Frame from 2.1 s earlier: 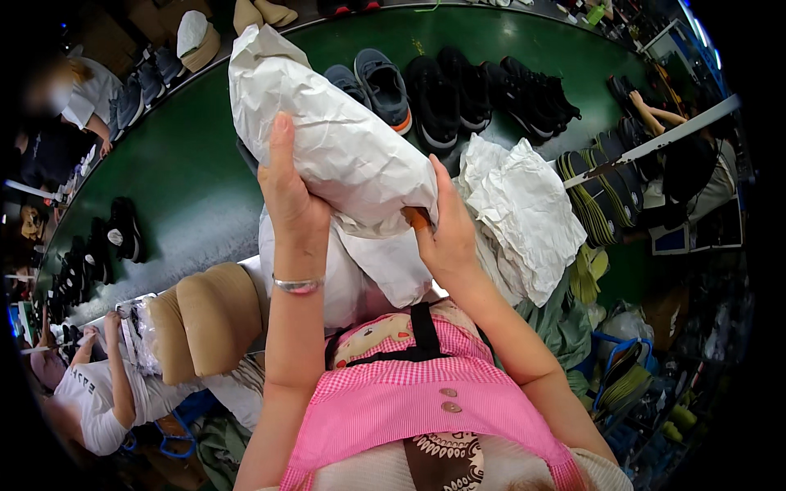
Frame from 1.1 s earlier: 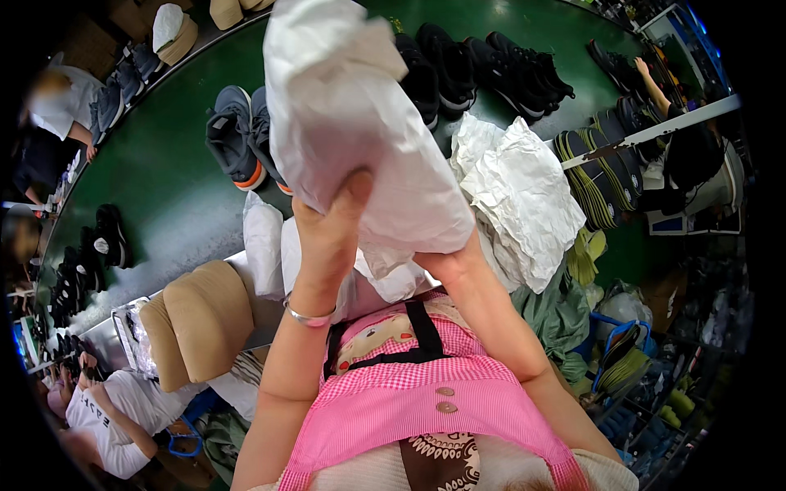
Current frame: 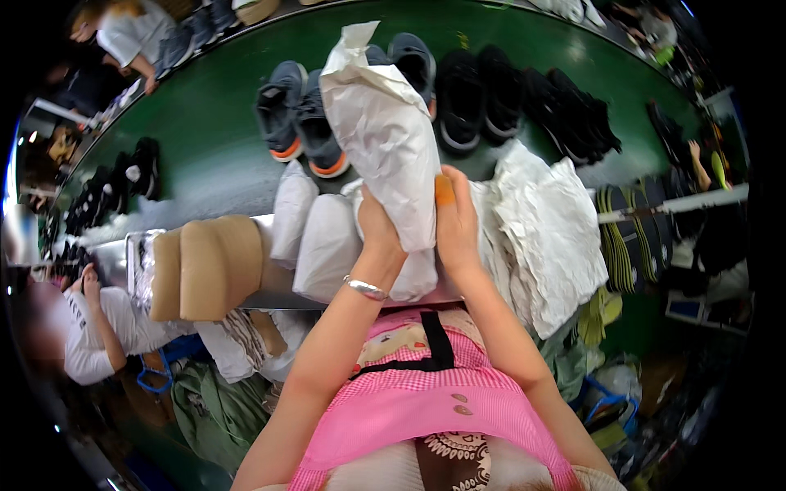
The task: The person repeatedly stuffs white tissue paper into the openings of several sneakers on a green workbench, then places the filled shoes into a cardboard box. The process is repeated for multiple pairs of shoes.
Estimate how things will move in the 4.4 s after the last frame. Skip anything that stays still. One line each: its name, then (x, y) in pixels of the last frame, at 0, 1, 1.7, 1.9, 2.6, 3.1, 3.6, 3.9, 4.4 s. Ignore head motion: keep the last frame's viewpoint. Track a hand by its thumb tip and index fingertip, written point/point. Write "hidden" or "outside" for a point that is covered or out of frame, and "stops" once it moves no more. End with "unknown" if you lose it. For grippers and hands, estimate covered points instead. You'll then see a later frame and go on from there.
white tissue paper bundle: (387, 141) (431, 116) (372, 110) (409, 104) (339, 110) (320, 95) (321, 109) (323, 108) (310, 108)
grey sneaker with orange heel: (281, 110) (301, 106) (308, 94) (315, 101) (304, 93) (295, 101) stops
grey sneaker with orange heel: (319, 125) (352, 110) stops
left hand: (374, 173)/(391, 160) (349, 119)/(340, 126) (331, 87)/(329, 77) (352, 125)/(351, 125) (317, 104)/(312, 94) (319, 111)/(319, 97) (314, 106)/(318, 90) (312, 105)/(322, 87) (306, 122)/(282, 101)
right hand: (442, 185)/(440, 172) (454, 182)/(489, 158) (413, 106)/(435, 100) (451, 94)/(469, 90) (368, 100)/(402, 99) (336, 91)/(355, 70) (341, 121)/(354, 103) (335, 116)/(348, 107) (328, 107)/(324, 72)

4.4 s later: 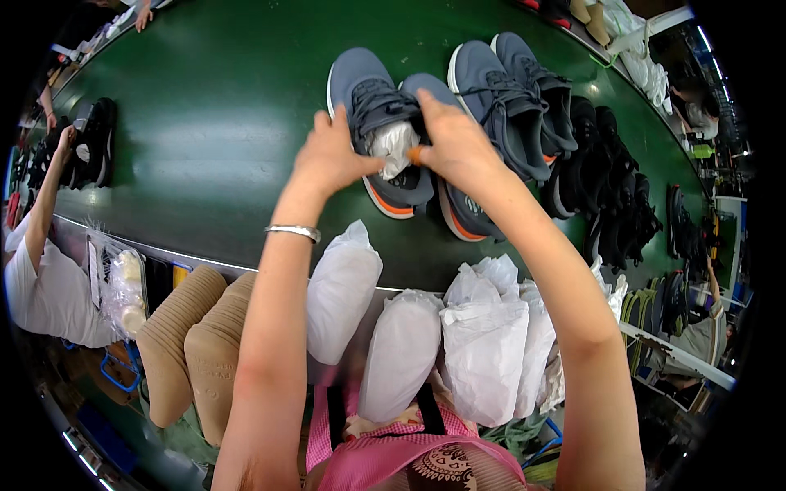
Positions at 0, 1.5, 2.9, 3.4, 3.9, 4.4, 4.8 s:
white tissue paper bundle: (393, 147) (365, 138) stops
white paper-covered shoe form: (400, 355) (399, 388) (508, 415) (595, 414) (610, 396) hidden hidden
crumpled white tissue sheet: (578, 352) (578, 352) (567, 350) (555, 355) (661, 346) (606, 404) (552, 366)
left hand: (371, 155)/(338, 105) (367, 280)/(386, 292) (480, 412)/(476, 364) (583, 393)/(579, 362) (623, 372)/(620, 358) unknown
right hand: (416, 149)/(425, 90) (390, 342)/(406, 310) (609, 317)/(621, 311) (604, 325)/(606, 323) (703, 337)/(699, 334) (631, 410)/(680, 378) (628, 363)/(634, 313)

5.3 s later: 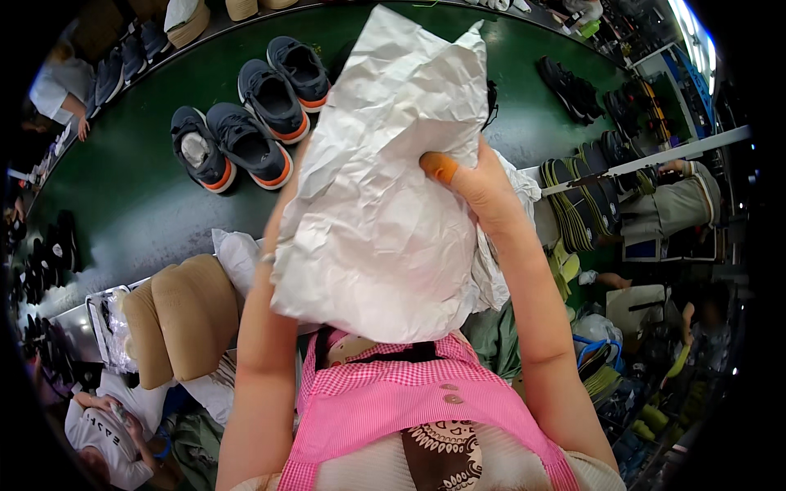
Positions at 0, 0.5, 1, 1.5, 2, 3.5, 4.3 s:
crumpled white tissue sheet: (383, 190) (351, 156) (363, 177) (363, 180) (371, 126) (415, 188) (531, 228)
right hand: (428, 161)/(438, 123) (367, 172)/(403, 95) (403, 121)/(383, 122) (398, 285)/(426, 183) (416, 224)/(423, 199) (479, 247)/(474, 233) (539, 248)/(530, 239)

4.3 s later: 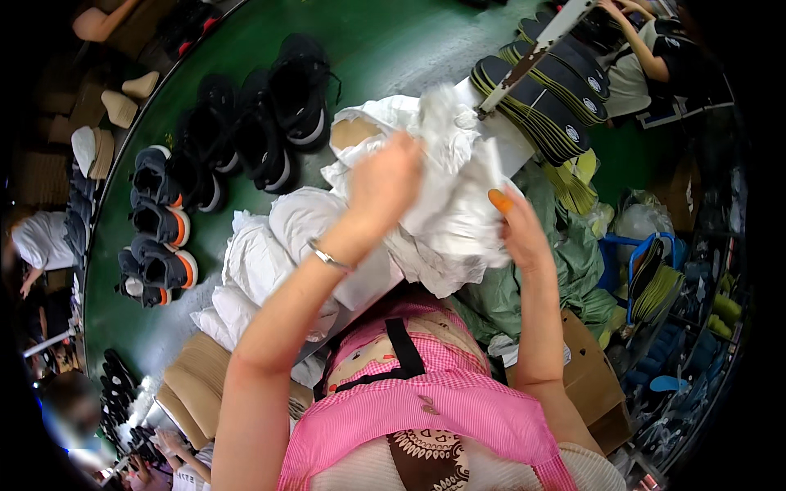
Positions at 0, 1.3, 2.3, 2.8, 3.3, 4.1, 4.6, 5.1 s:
white paper-covered shoe form: hidden hidden (477, 229) (412, 335) (435, 332) (360, 259) (262, 271) (301, 204)
crumpled white tissue sheet: (454, 184) (527, 385) (461, 411) (564, 461) hidden hidden hidden hidden
crumpled white tissue sheet: hidden (429, 176) (429, 176) (429, 176) (429, 176) (429, 176) (457, 117) (443, 169)
left hand: (411, 164)/(415, 156) (393, 123)/(360, 132) (476, 250)/(457, 243) (401, 376)/(414, 369) (418, 376)/(434, 368) (350, 291)/(353, 263) (248, 306)/(254, 270) (290, 221)/(309, 199)
right hand: (489, 199)/(478, 187) (529, 399)/(547, 391) (463, 416)/(471, 414) (549, 450)/(562, 448) (587, 446)/(593, 438) (420, 207)/(425, 186) (564, 127)/(557, 115) (477, 181)/(497, 170)

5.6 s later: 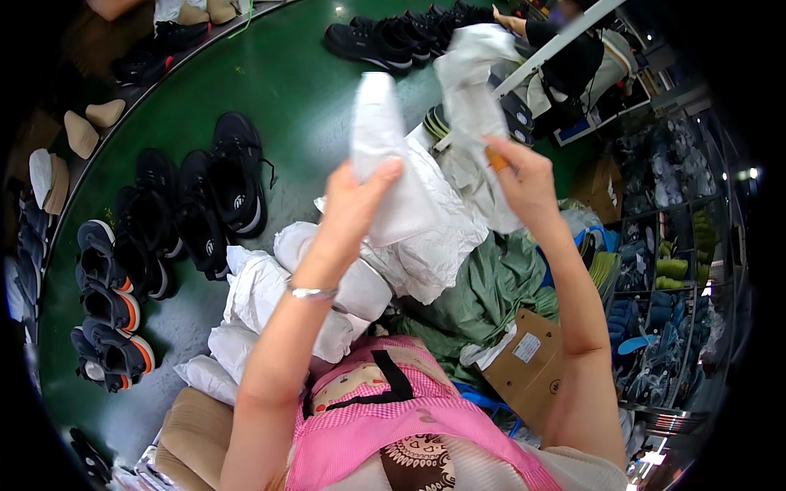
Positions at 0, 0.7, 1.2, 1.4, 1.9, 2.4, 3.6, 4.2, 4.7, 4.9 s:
crumpled white tissue sheet: (479, 123) (344, 222) (363, 232) (360, 228) (376, 167) (360, 152) (323, 169) (350, 178) (359, 190) (381, 189)
left hand: (400, 163)/(396, 160) (354, 203)/(373, 185) (352, 211)/(367, 194) (346, 207)/(360, 189) (372, 169)/(335, 131) (381, 161)/(352, 142) (286, 132)/(316, 119) (317, 161)/(347, 151) (345, 201)/(351, 184) (390, 213)/(359, 191)
right hand: (496, 159)/(488, 137) (353, 212)/(390, 147) (368, 243)/(399, 174) (374, 233)/(388, 181) (360, 212)/(419, 138) (364, 222)/(408, 143) (382, 251)/(390, 202) (408, 230)/(417, 199) (445, 229)/(403, 212) (428, 200)/(402, 194)

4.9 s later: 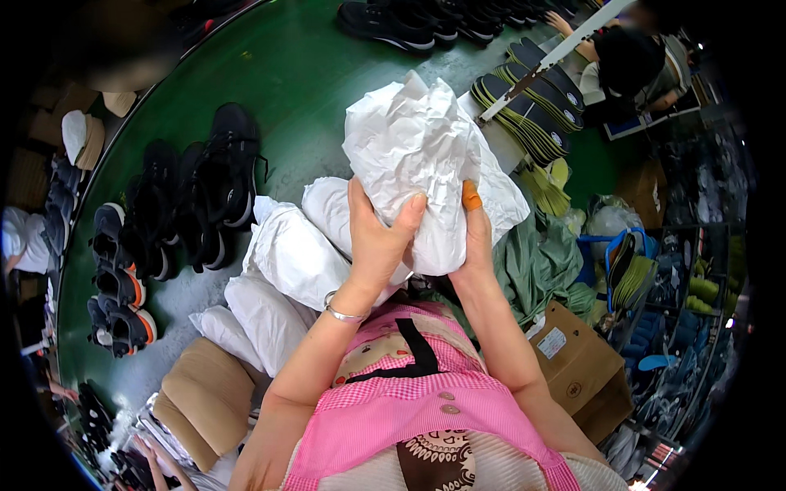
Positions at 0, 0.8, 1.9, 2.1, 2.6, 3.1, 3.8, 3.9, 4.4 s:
white tissue paper bundle: (103, 336) (103, 336) (98, 338) (105, 339) (111, 322) (115, 279) (99, 309) stops
grey sneaker with orange heel: (107, 330) (107, 330) (96, 330) (101, 328) (114, 319) (115, 274) (97, 306) stops
grey sneaker with orange heel: (128, 323) (128, 323) (126, 318) (135, 322) (140, 298) (155, 262) (136, 281) (135, 281) (130, 278)
crumpled white tissue sheet: (415, 166) (392, 180) (301, 178) (288, 184) (283, 170) (226, 219) (170, 252) (165, 256) (157, 272)
left hand: (420, 199)/(387, 167) (377, 164)/(319, 135) (128, 328)/(120, 340) (126, 335)/(118, 338) (128, 316)/(123, 315) (159, 278)/(145, 273) (148, 256)/(148, 248) (148, 254)/(148, 247) (145, 254)/(146, 254)
right hand: (469, 185)/(439, 175) (433, 223)/(431, 169) (321, 206)/(338, 159) (279, 199)/(330, 151) (280, 192)/(327, 143) (235, 220)/(250, 184) (162, 239)/(176, 220) (156, 245)/(172, 214) (162, 282)/(158, 252)

